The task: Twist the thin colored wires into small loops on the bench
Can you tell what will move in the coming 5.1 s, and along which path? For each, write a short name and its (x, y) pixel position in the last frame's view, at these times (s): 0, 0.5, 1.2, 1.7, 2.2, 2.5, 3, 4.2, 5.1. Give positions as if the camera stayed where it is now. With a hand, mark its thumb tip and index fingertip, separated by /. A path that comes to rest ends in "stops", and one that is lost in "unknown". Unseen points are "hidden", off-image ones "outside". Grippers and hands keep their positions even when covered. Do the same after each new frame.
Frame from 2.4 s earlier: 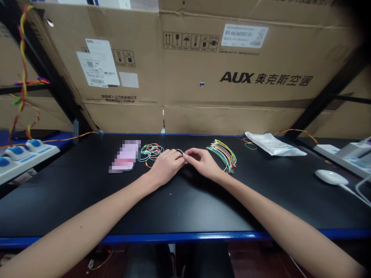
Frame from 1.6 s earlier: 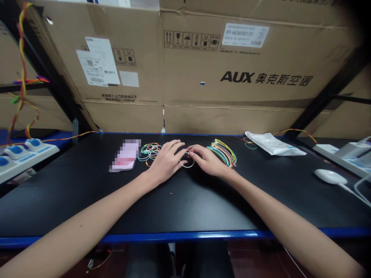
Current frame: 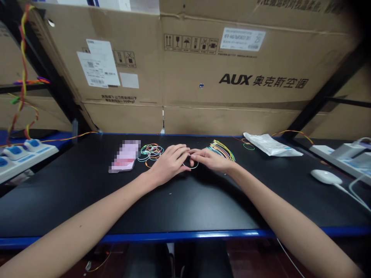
left hand: (190, 169)/(192, 155) (189, 167)/(190, 154) (189, 168)/(189, 156) (187, 165)/(188, 154) (189, 166)/(187, 155) (187, 166)/(189, 153) (190, 170)/(186, 160) (192, 160)/(193, 169) (192, 161)/(194, 166)
right hand: (191, 157)/(192, 169) (190, 154)/(187, 163) (189, 156)/(187, 163) (192, 155)/(190, 157) (192, 154)/(188, 157) (193, 155)/(189, 157) (192, 156)/(188, 161) (191, 155)/(183, 151) (193, 154)/(187, 154)

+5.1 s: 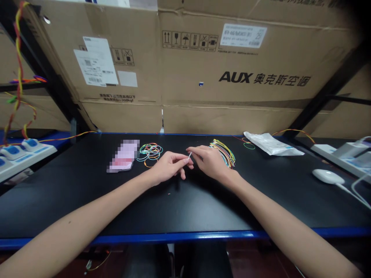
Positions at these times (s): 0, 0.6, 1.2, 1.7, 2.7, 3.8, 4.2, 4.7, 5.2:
left hand: (191, 161)/(194, 166) (186, 156)/(190, 160) (185, 153)/(191, 155) (184, 151)/(187, 154) (188, 154)/(194, 158) (188, 152)/(189, 162) (186, 150)/(191, 158) (185, 150)/(187, 154) (185, 151)/(186, 156)
right hand: (192, 153)/(186, 153) (191, 150)/(188, 154) (192, 149)/(190, 154) (202, 134)/(191, 144) (193, 150)/(189, 144) (192, 151)/(189, 147) (194, 148)/(192, 144) stops

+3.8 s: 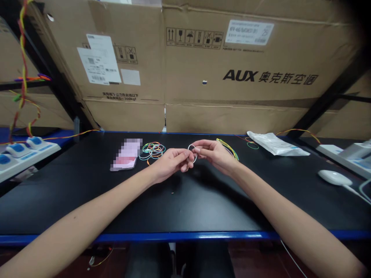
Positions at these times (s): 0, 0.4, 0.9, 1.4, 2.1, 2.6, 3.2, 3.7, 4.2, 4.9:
left hand: (192, 152)/(192, 162) (190, 149)/(194, 157) (189, 149)/(190, 153) (188, 151)/(190, 155) (189, 151)/(190, 156) (192, 153)/(195, 159) (193, 155)/(198, 160) (190, 152)/(194, 156) (192, 154)/(194, 159) (188, 149)/(190, 151)
right hand: (196, 150)/(192, 146) (198, 148)/(195, 143) (196, 148)/(194, 144) (197, 148)/(194, 144) (195, 149)/(194, 145) (194, 149)/(192, 146) (193, 149)/(192, 146) (193, 148)/(191, 146) (193, 150)/(190, 148) (203, 135)/(192, 143)

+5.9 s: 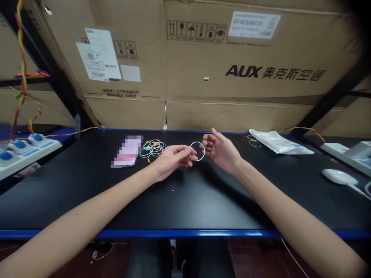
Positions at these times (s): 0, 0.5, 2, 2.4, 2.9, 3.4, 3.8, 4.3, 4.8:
thin white wire loop: (197, 151) (183, 147) (188, 148) (189, 149) (189, 149) (189, 149) (189, 147) (186, 149) (189, 148)
left hand: (192, 148)/(194, 153) (189, 147)/(190, 150) (191, 151)/(193, 156) (192, 151)/(195, 152) (189, 152)/(191, 151) (189, 152)/(192, 153) (187, 148)/(190, 148) (186, 149)/(188, 151) (189, 152)/(192, 153)
right hand: (209, 130)/(206, 139) (227, 124)/(230, 148) (190, 159)/(183, 147) (192, 159)/(184, 150) (192, 159)/(186, 150) (191, 159)/(185, 152) (192, 157)/(187, 146) (190, 159)/(186, 149) (191, 159)/(185, 150)

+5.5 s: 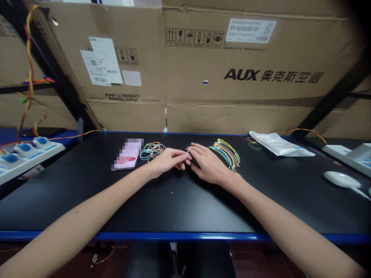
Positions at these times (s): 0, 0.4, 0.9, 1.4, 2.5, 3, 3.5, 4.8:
left hand: (190, 157)/(192, 159) (185, 152)/(187, 153) (187, 153)/(188, 154) (190, 159)/(192, 163) (184, 152)/(187, 157) (187, 155)/(188, 161) (185, 149)/(188, 152) (189, 151)/(191, 155)
right hand: (190, 163)/(185, 156) (191, 161)/(185, 151) (190, 163)/(185, 154) (190, 164)/(185, 156) (190, 164)/(185, 154) (190, 163)/(184, 154) (191, 160)/(186, 141) (190, 163)/(185, 142)

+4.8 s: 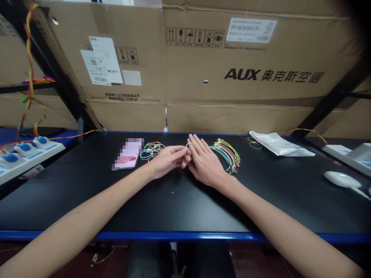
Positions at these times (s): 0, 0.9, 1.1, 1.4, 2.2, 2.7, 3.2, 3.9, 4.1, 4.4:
left hand: (189, 151)/(191, 155) (190, 154)/(193, 161) (190, 153)/(190, 160) (187, 148)/(188, 153) (187, 146)/(188, 153) (190, 153)/(193, 158) (193, 155)/(196, 161) (193, 156)/(197, 161) (193, 155)/(195, 160) (185, 148)/(187, 151)
right hand: (190, 163)/(186, 142) (188, 165)/(181, 148) (190, 162)/(184, 145) (191, 161)/(187, 144) (192, 160)/(185, 142) (192, 160)/(186, 145) stops

